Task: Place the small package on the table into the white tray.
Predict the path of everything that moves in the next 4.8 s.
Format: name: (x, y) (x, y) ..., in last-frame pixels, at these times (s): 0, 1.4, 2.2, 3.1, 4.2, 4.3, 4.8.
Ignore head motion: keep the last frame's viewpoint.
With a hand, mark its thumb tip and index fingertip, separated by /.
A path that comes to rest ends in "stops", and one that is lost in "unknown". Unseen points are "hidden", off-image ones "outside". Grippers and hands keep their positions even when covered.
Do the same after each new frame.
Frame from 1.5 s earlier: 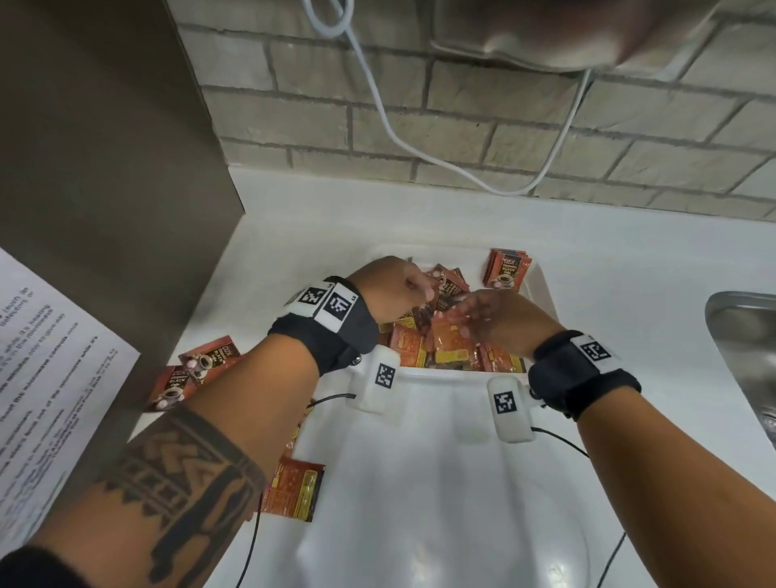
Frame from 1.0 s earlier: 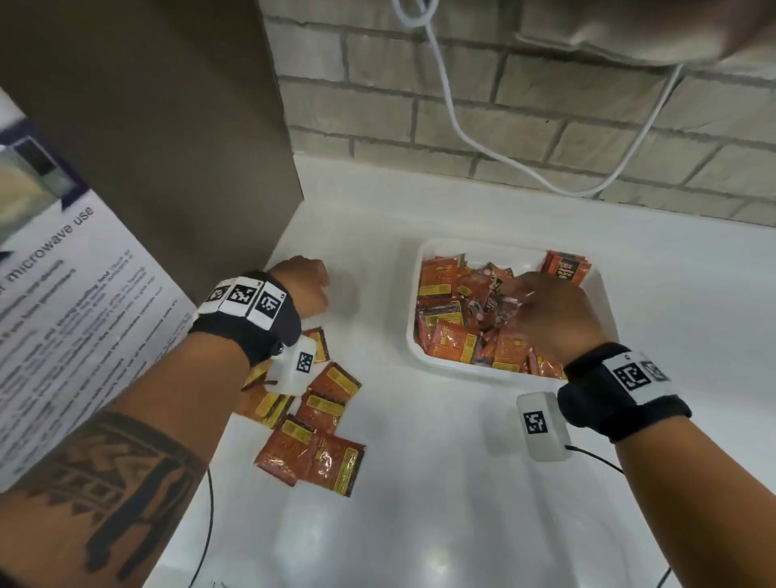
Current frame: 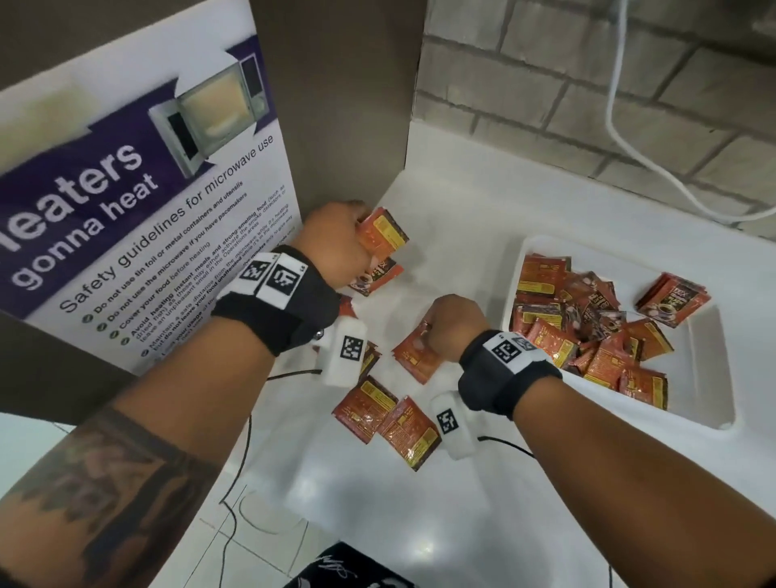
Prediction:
small bunch of orange packets: (381, 236) (396, 307) (390, 288) (388, 271) (551, 247) (580, 252) (654, 309)
few orange packets: (418, 353) (427, 339) (390, 363) (375, 367) (661, 317) (652, 328) hidden
left hand: (367, 254)/(370, 239) (388, 327)/(380, 289) (372, 296)/(371, 274) (374, 274)/(371, 247) (521, 258)/(512, 233) (547, 266)/(534, 244) (609, 326)/(593, 293)
right hand: (416, 345)/(432, 339) (426, 326)/(434, 315) (381, 367)/(389, 345) (367, 401)/(356, 358) (680, 316)/(680, 300) (673, 331)/(666, 318) (630, 336)/(640, 294)

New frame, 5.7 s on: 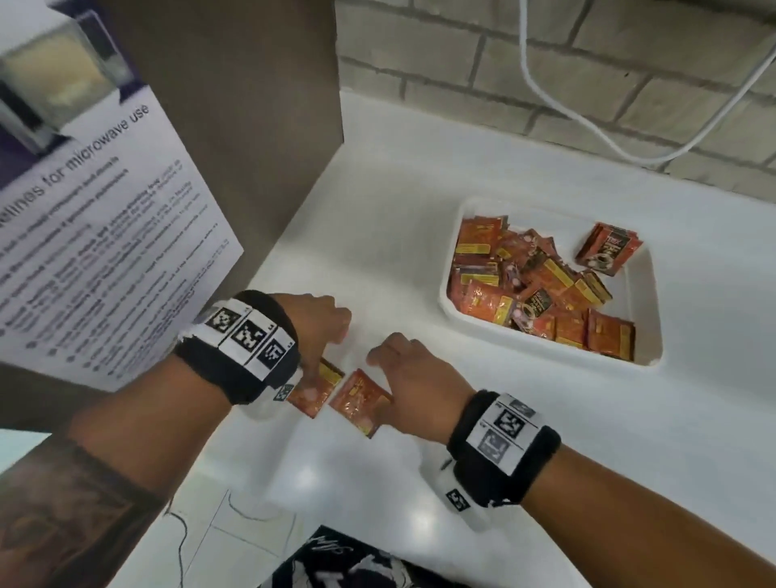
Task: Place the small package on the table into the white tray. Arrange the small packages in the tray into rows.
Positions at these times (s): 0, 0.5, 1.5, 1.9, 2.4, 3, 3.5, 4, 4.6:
white plastic tray: (552, 284) (552, 284) (559, 283) (528, 291) (490, 295) stops
orange packet with yellow stripe: (361, 401) (409, 336) hidden hidden hidden hidden hidden hidden hidden
orange packet with yellow stripe: (315, 387) (377, 293) hidden hidden hidden hidden hidden hidden hidden
loose pile of orange packets: (531, 285) (531, 285) (531, 285) (531, 285) (531, 285) (442, 284) (442, 284) (443, 284) (456, 294)
left hand: (308, 398)/(335, 340) (379, 300)/(380, 286) (489, 259)/(473, 227) (455, 266)/(439, 234) (417, 267)/(403, 235) (434, 274)/(428, 243) (444, 289)/(432, 251) (446, 296)/(440, 248) (449, 299)/(446, 256)
right hand: (368, 412)/(369, 360) (410, 348)/(415, 323) (560, 298)/(596, 297) (523, 310)/(564, 304) (493, 305)/(536, 305) (470, 274)/(477, 260) (456, 265)/(487, 258) (469, 265)/(470, 266) (507, 304)/(505, 306)

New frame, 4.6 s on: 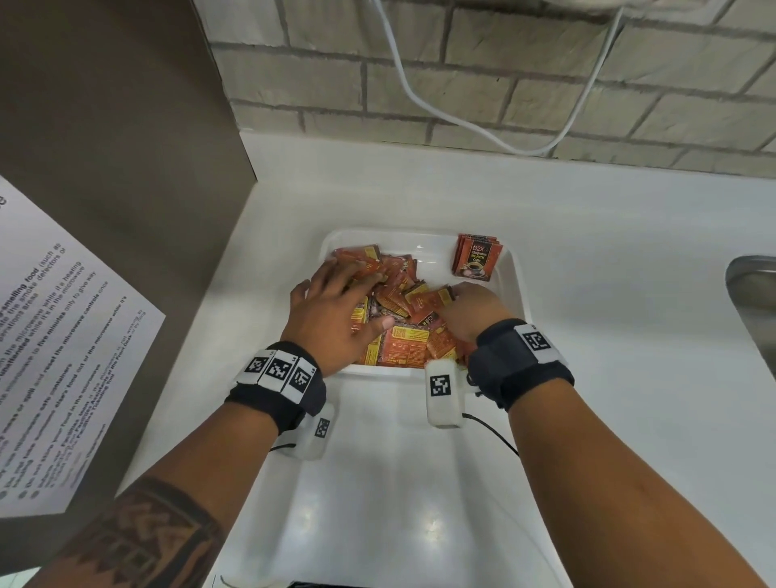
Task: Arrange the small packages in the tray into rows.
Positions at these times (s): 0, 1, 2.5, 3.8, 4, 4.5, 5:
loose pile of orange packets: (395, 309) (389, 302) (421, 325) stops
stack of orange and black packets: hidden hidden (446, 313) (484, 282) (482, 266) (470, 244) (429, 264)
left hand: (388, 317)/(377, 275) (394, 324)/(377, 274) (434, 336)/(411, 339) (388, 280)/(397, 266) (451, 265)/(428, 265) (410, 290)/(427, 275) (445, 230)/(447, 239)
right hand: (445, 307)/(445, 308) (418, 299)/(421, 296) (447, 309)/(450, 307) (484, 280)/(484, 277) (482, 265)/(485, 268) (474, 241)/(476, 244) (432, 270)/(432, 264)

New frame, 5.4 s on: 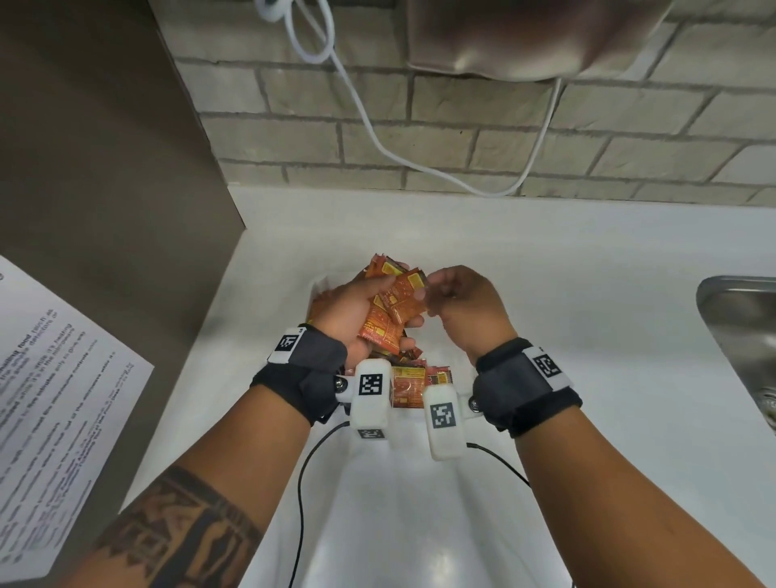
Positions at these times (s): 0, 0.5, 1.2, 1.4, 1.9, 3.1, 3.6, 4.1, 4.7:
stack of orange and black packets: (392, 301) (387, 293) (384, 291) (390, 296) (412, 291) (387, 291) (376, 278) (379, 291) (394, 285)
left hand: (398, 276)/(413, 283) (388, 263)/(401, 266) (380, 260)/(394, 253) (388, 271)/(395, 251) (424, 279)/(421, 266) (404, 298)/(399, 267) (399, 276)/(395, 261) (376, 257)/(387, 261) (412, 289)/(406, 261)
right hand: (418, 289)/(428, 282) (404, 310)/(398, 301) (392, 302)/(410, 286) (391, 314)/(408, 289) (413, 279)/(419, 266) (403, 326)/(410, 287) (404, 299)/(406, 275) (421, 277)/(427, 267) (417, 273)/(427, 257)

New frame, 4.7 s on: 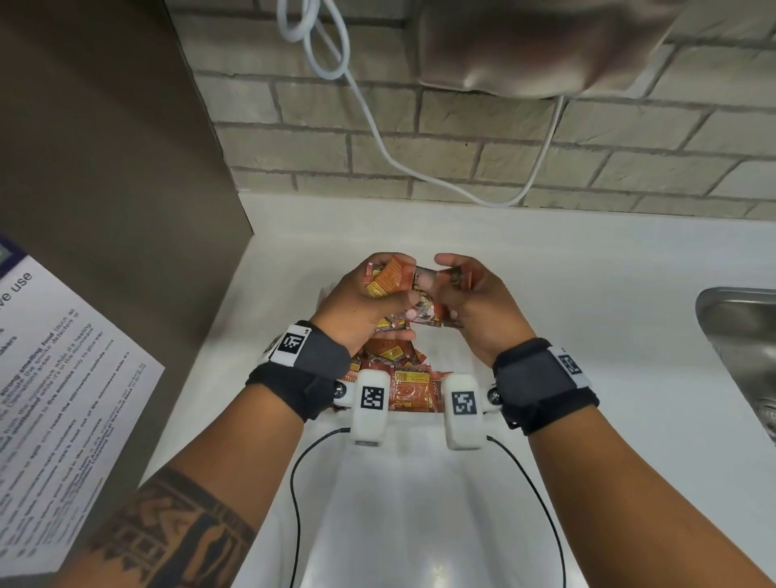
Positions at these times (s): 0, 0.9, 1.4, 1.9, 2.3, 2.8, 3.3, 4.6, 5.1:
stack of orange and black packets: (401, 291) (404, 292) (400, 290) (384, 305) (398, 303) (413, 301) (410, 290) (410, 290) (393, 297)
left hand: (419, 295)/(413, 268) (431, 305)/(405, 266) (406, 289)/(406, 278) (400, 300)/(408, 292) (425, 317)/(417, 295) (449, 328)/(427, 288) (423, 308)/(423, 289) (421, 308)/(422, 290) (420, 304)/(411, 283)
right hand: (424, 279)/(433, 264) (434, 286)/(430, 277) (436, 263)/(446, 266) (439, 281)/(434, 257) (410, 300)/(414, 277) (438, 295)/(435, 271) (415, 291)/(421, 279) (417, 291)/(421, 275) (412, 331)/(409, 308)

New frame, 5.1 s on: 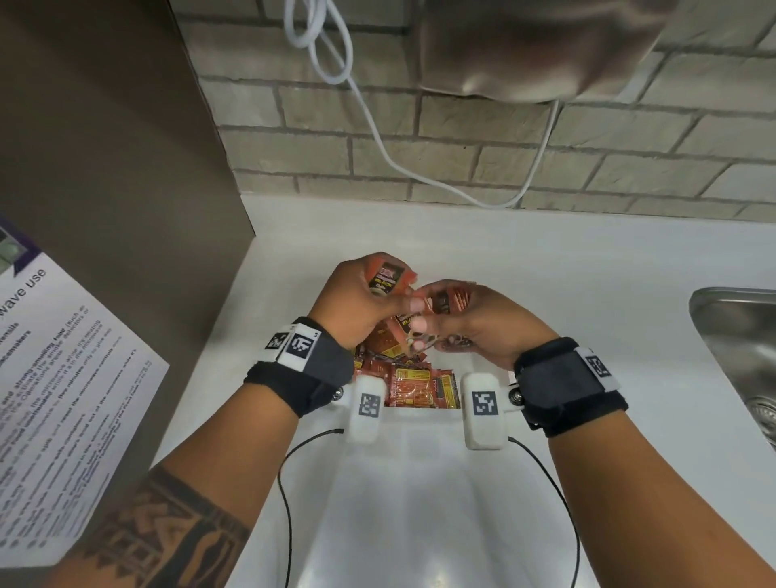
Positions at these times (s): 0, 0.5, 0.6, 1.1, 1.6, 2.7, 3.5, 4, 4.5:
stack of orange and black packets: (395, 295) (400, 283) (419, 284) (442, 315) (450, 305) (432, 289) (456, 293) (455, 283) (465, 301)
left hand: (421, 301)/(412, 281) (417, 292)/(420, 275) (432, 304)/(423, 276) (459, 342)/(478, 269) (451, 324)/(480, 270) (440, 261)/(461, 266) (472, 318)/(472, 285) (465, 295)/(463, 265) (447, 332)/(460, 319)
right hand: (413, 327)/(411, 305) (427, 280)/(438, 262) (418, 284)/(424, 267) (422, 300)/(416, 291) (435, 305)/(429, 297) (418, 295)/(450, 250) (471, 281)/(475, 279) (475, 262)/(476, 263) (482, 288)/(476, 294)

